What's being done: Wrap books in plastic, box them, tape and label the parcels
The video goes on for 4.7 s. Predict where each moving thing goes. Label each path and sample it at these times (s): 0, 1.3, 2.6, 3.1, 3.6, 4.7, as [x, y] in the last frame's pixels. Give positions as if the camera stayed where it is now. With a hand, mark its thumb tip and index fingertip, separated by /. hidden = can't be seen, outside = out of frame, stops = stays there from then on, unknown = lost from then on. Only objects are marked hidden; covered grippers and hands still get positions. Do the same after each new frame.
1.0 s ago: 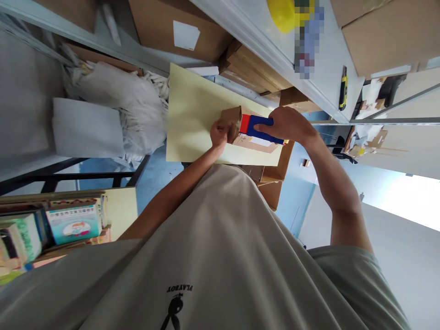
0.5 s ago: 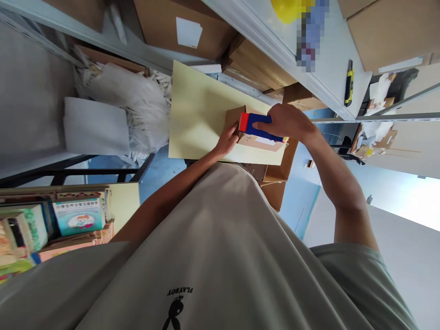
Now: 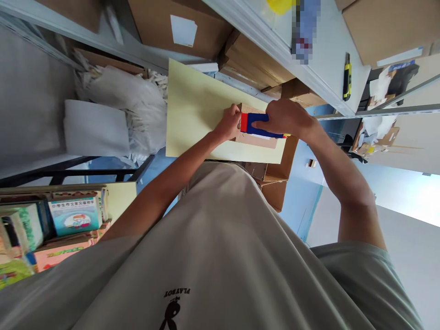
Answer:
blue and orange tape dispenser: [261, 126] [277, 134] hidden [289, 126] [267, 147] [268, 160]
right hand: [250, 124]/[265, 121] [273, 135]/[276, 132] unknown

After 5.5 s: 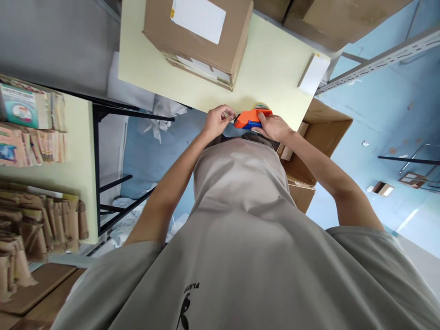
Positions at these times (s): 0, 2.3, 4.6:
small cardboard box with white labels: [198, 32] [204, 24] [205, 55]
blue and orange tape dispenser: [252, 118] [244, 109] [234, 123]
left hand: [235, 116]/[233, 117] [221, 70]/[219, 82] [245, 79]/[233, 32]
right hand: [250, 128]/[257, 115] [241, 117]/[244, 110] [241, 134]/[239, 132]

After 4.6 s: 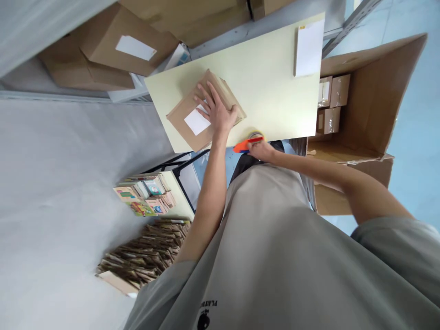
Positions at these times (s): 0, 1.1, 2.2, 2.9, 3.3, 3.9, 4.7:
small cardboard box with white labels: [203, 112] [192, 95] [191, 95] [165, 103] [165, 103] [170, 104] [196, 110]
blue and orange tape dispenser: [248, 143] hidden [238, 66] outside outside stops
left hand: [239, 106]/[212, 79] [237, 121]/[231, 105] [235, 126]/[233, 108] outside [179, 59]/[191, 50] [164, 32]/[177, 64] [187, 107]/[187, 108]

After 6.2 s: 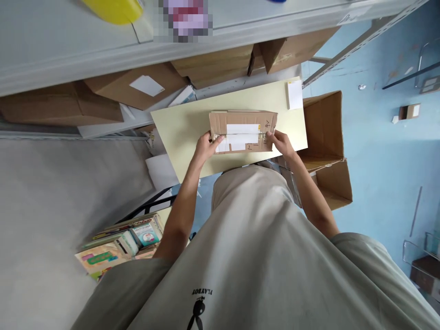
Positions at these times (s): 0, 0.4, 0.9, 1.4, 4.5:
small cardboard box with white labels: [243, 132] [257, 117] stops
left hand: [222, 138]/[219, 137] [232, 147]/[231, 139] [223, 149]/[220, 140] [256, 131]/[249, 127] [286, 119]/[286, 111]
right hand: [267, 132]/[267, 140] [274, 136]/[275, 137] [289, 112]/[282, 103] [278, 95]/[278, 84] [300, 128]/[295, 134]

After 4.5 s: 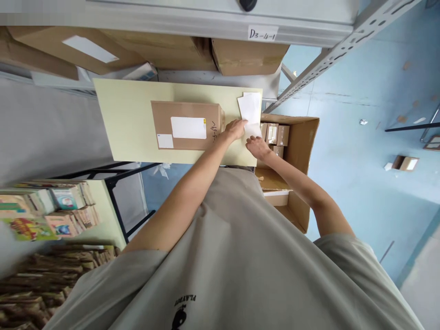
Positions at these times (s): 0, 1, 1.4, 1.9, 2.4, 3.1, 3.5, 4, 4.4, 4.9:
white sticker label with yellow mark: [252, 129] [249, 111] [254, 121] [253, 156] [235, 142] [141, 152] [110, 162] [124, 140] [123, 137] [135, 135]
left hand: [243, 133]/[248, 125] [241, 125]/[247, 121] [237, 130]/[244, 119] [249, 135]/[246, 119] [213, 145]/[215, 143] [141, 151]/[148, 152] [110, 159]/[120, 158] [23, 123]/[35, 120] unknown
right hand: [252, 147]/[248, 151] [244, 96]/[243, 100] [253, 131]/[248, 132] [261, 161]/[257, 163] [242, 126]/[247, 118] [127, 154]/[148, 151] [88, 158]/[120, 157] [125, 147]/[144, 150] [121, 145]/[143, 149] [126, 144]/[148, 146]

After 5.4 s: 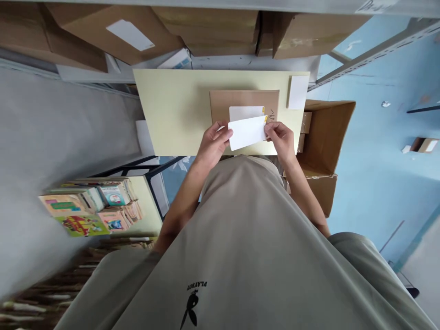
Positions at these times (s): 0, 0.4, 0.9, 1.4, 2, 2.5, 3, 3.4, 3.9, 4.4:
white sticker label with yellow mark: [247, 132] [246, 133] [244, 120] [244, 118] stops
left hand: [233, 127]/[234, 125] [232, 124]/[228, 131] [229, 109]/[225, 118] [229, 108]/[228, 115] stops
right hand: [263, 124]/[265, 129] [261, 134]/[265, 139] [260, 113]/[261, 123] [261, 115]/[260, 120] [261, 114]/[261, 119] [258, 130]/[255, 121] [260, 132]/[257, 128] [256, 118]/[257, 108] [252, 124]/[250, 114] [241, 127]/[237, 118]

